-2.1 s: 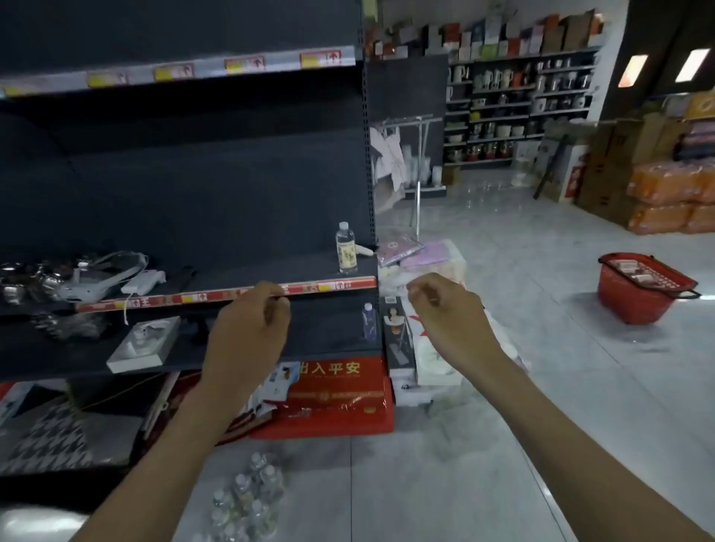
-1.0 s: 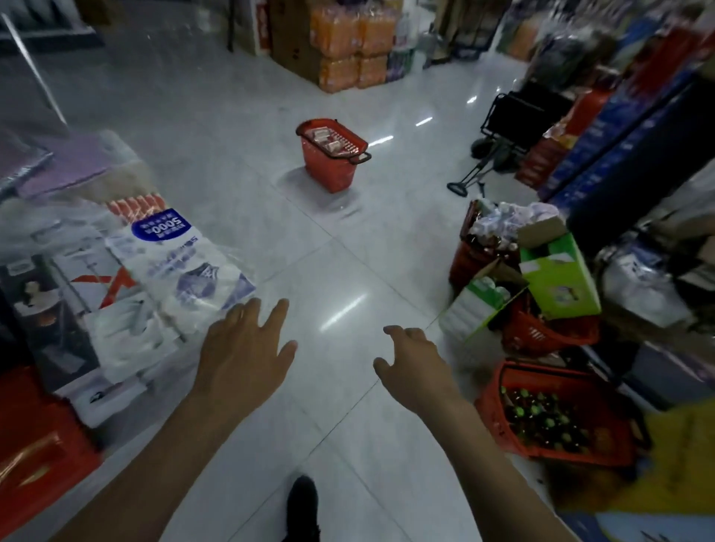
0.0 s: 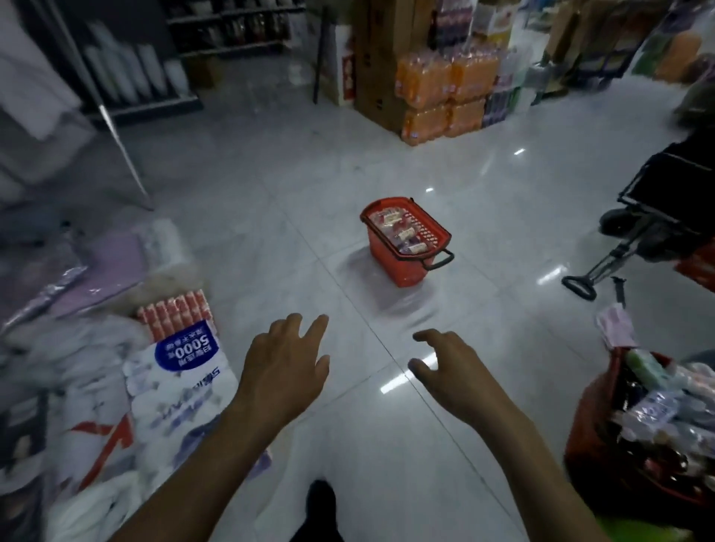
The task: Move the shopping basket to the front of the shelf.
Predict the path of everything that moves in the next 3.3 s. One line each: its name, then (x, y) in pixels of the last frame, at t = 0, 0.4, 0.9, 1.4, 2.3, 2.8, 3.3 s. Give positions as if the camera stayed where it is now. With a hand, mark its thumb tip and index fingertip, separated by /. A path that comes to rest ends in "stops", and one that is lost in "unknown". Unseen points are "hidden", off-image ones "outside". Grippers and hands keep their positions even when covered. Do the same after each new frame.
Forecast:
red shopping basket: (404, 240) (404, 240) (404, 240) (404, 240) (403, 239) (422, 226) (480, 198)
clear water bottle with cream label: hidden hidden (384, 217) (384, 217) (388, 216) (420, 183) (509, 152)
clear water bottle with cream label: hidden hidden (402, 234) (402, 234) (405, 232) (428, 218) (499, 182)
clear water bottle with cream label: hidden hidden (391, 225) (391, 225) (395, 224) (422, 198) (504, 165)
clear water bottle with cream label: hidden hidden (415, 248) (415, 248) (417, 246) (436, 248) (489, 211)
clear water bottle with cream label: hidden hidden hidden hidden (402, 221) (427, 201) (503, 160)
purple Ganten water bottle: hidden hidden hidden hidden (413, 232) (438, 215) (498, 173)
left hand: (332, 349)/(324, 307) (314, 209)/(309, 188) (382, 151)/(383, 143) (405, 152)/(406, 151) (386, 204)/(385, 200) unknown
right hand: (410, 357)/(414, 331) (358, 214)/(362, 205) (418, 161)/(422, 160) (443, 173)/(453, 179) (430, 243)/(444, 250) (459, 221)/(477, 230) (500, 195)/(529, 209)

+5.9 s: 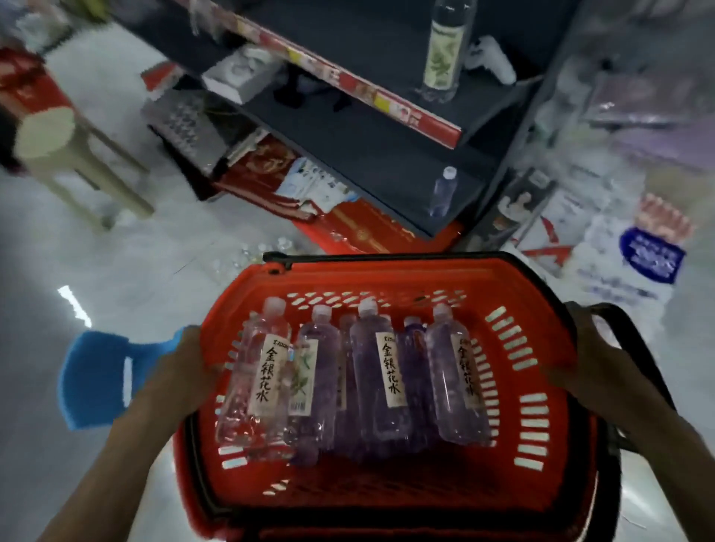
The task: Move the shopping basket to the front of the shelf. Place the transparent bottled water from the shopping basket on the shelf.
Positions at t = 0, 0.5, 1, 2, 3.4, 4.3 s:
red shopping basket: (385, 397) (374, 315) (293, 311) (337, 356) (331, 355) (331, 355)
clear water bottle with cream label: (257, 378) (316, 222) (316, 216) (330, 306) (328, 308) (315, 202)
clear water bottle with cream label: (380, 374) (382, 289) (314, 288) (338, 351) (329, 344) (340, 235)
clear water bottle with cream label: (315, 380) (342, 262) (319, 259) (336, 327) stops
clear water bottle with cream label: (457, 377) (427, 341) (307, 355) (341, 385) stops
clear water bottle with cream label: (346, 382) (360, 274) (313, 265) (334, 338) hidden hidden
purple Ganten water bottle: (417, 378) (402, 313) (313, 317) (338, 366) (335, 359) hidden
left hand: (223, 369)/(203, 350) (300, 209)/(305, 190) (322, 203)/(337, 192) (328, 287)/(340, 273) (326, 317)/(332, 311) (296, 217)/(331, 193)
right hand: (531, 362)/(563, 303) (485, 386)/(537, 366) (280, 413)/(342, 434) (342, 414)/(368, 426) (319, 343)/(321, 347) (323, 231)/(339, 228)

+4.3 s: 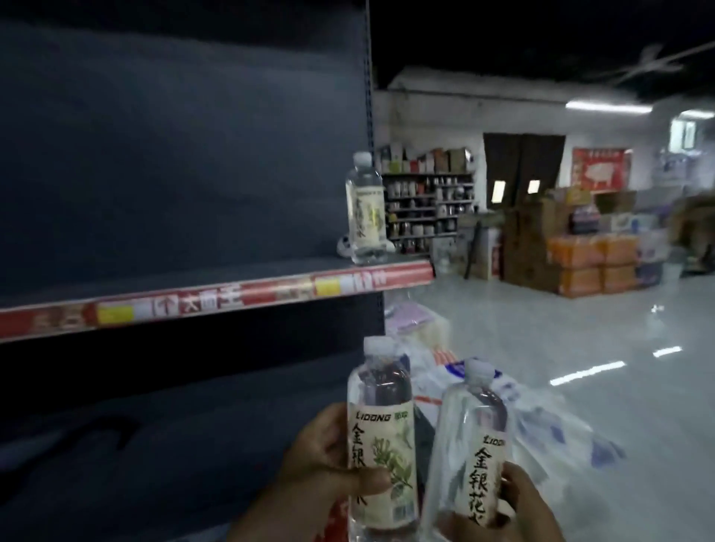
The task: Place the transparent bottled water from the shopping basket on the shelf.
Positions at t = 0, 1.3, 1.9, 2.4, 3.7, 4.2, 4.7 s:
clear water bottle with cream label: (381, 447) (272, 217) (276, 213) hidden hidden hidden hidden
clear water bottle with cream label: (469, 458) (315, 214) (316, 210) hidden hidden hidden hidden
left hand: (398, 510)/(375, 415) (285, 257)/(265, 231) (294, 257)/(269, 233) outside/(440, 525) outside outside outside
right hand: (423, 512)/(445, 459) (302, 241)/(330, 228) (325, 254)/(344, 234) outside/(502, 524) outside outside outside

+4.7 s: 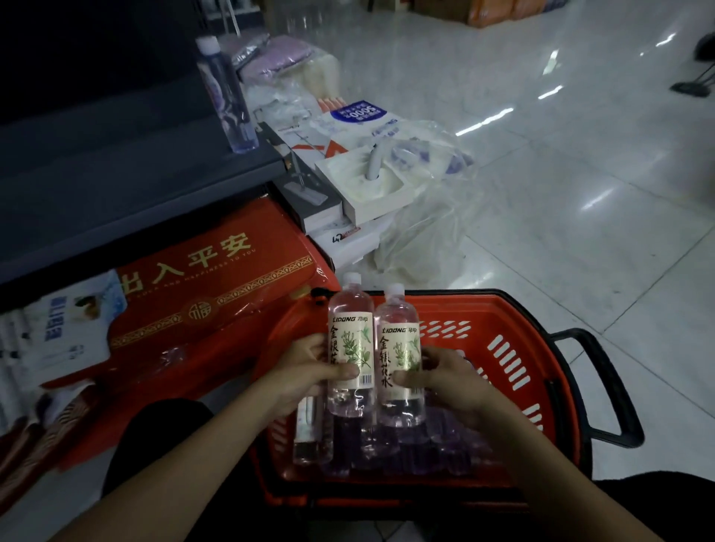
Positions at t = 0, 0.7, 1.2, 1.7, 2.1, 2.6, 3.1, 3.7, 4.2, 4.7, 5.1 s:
clear water bottle with cream label: (351, 346) outside hidden outside outside outside stops
clear water bottle with cream label: (399, 355) outside outside outside outside outside stops
clear water bottle with cream label: (311, 430) (311, 430) (311, 430) (311, 430) (311, 430) (311, 430) (311, 430) (315, 403) (317, 399) (317, 406) (327, 384)
clear water bottle with cream label: (377, 398) (377, 398) (377, 398) (377, 398) (377, 398) (377, 398) (377, 398) (374, 397) (371, 392) (370, 393) (366, 379)
left hand: (358, 378)/(348, 346) outside outside outside outside outside (289, 299)/(271, 247) (332, 382)/(304, 386) (308, 393)/(307, 380) (332, 411)/(310, 382) (345, 392)/(327, 378)
right hand: (397, 383)/(397, 365) outside outside outside outside outside (316, 280)/(329, 241) (377, 403)/(396, 388) (352, 410)/(379, 395) (344, 405)/(386, 390) (357, 407)/(366, 387)

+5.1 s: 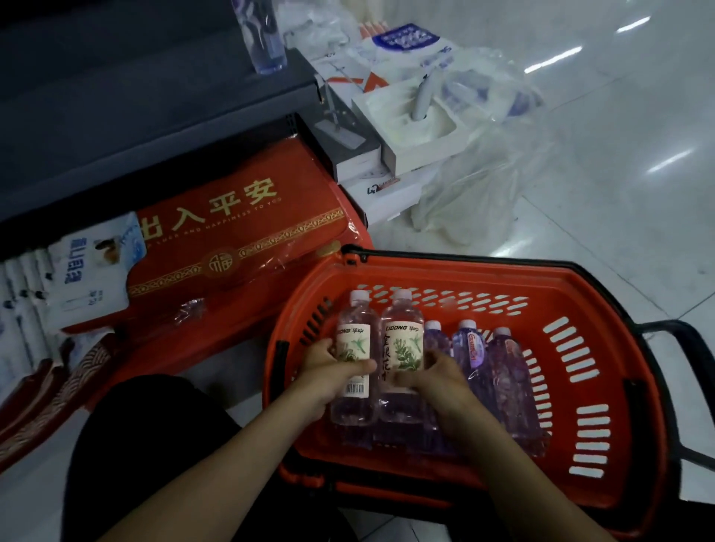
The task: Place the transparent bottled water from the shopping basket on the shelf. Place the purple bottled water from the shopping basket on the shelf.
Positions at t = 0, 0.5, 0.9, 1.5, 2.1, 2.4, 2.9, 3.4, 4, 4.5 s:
clear water bottle with cream label: (356, 358) (205, 186) hidden hidden hidden hidden hidden hidden hidden hidden
clear water bottle with cream label: (401, 355) (334, 197) hidden hidden hidden hidden hidden hidden hidden hidden
purple Ganten water bottle: (436, 363) (436, 363) (436, 363) (436, 363) (436, 363) (436, 363) (436, 363) (436, 363) (406, 375) (400, 373)
purple Ganten water bottle: (474, 367) (474, 367) (474, 367) (474, 367) (474, 367) (474, 367) (474, 367) (474, 367) (440, 369) (434, 381)
left hand: (377, 368)/(356, 349) (297, 227)/(253, 157) unknown
right hand: (389, 386)/(400, 363) (329, 272)/(369, 185) outside unknown

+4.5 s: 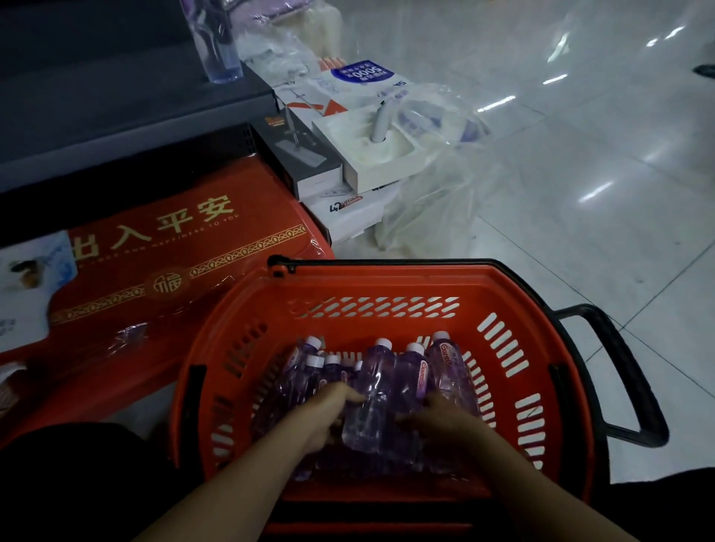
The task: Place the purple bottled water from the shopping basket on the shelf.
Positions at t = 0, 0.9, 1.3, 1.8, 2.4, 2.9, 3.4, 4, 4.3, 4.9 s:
purple Ganten water bottle: (370, 396) (312, 271) (228, 128) outside (39, 11) (73, 14) (81, 16) (93, 32) stops
purple Ganten water bottle: (407, 400) (393, 268) (346, 141) (122, 27) (129, 25) (146, 22) stops
purple Ganten water bottle: (306, 393) (306, 393) (306, 393) (306, 393) (306, 393) (306, 393) (306, 393) (306, 393) (305, 427) (311, 407)
purple Ganten water bottle: (452, 382) (452, 382) (452, 382) (452, 382) (452, 382) (452, 382) (452, 382) (452, 382) (455, 401) (442, 400)
left hand: (364, 402)/(368, 408) (332, 278)/(335, 268) (294, 162)/(279, 122) (92, 41)/outside (100, 47)/(44, 10) (131, 76)/(100, 44) (139, 79)/(68, 34) (323, 266)/(310, 212) (344, 376)/(332, 350) (332, 392)/(328, 351)
right hand: (395, 420)/(395, 415) (393, 311)/(385, 246) (344, 209)/(343, 123) (148, 89)/(123, 4) (155, 76)/(121, 7) (150, 65)/(152, 29) (171, 74)/(171, 47) (371, 240)/(385, 207) (452, 362)/(465, 369) (425, 402)/(438, 403)

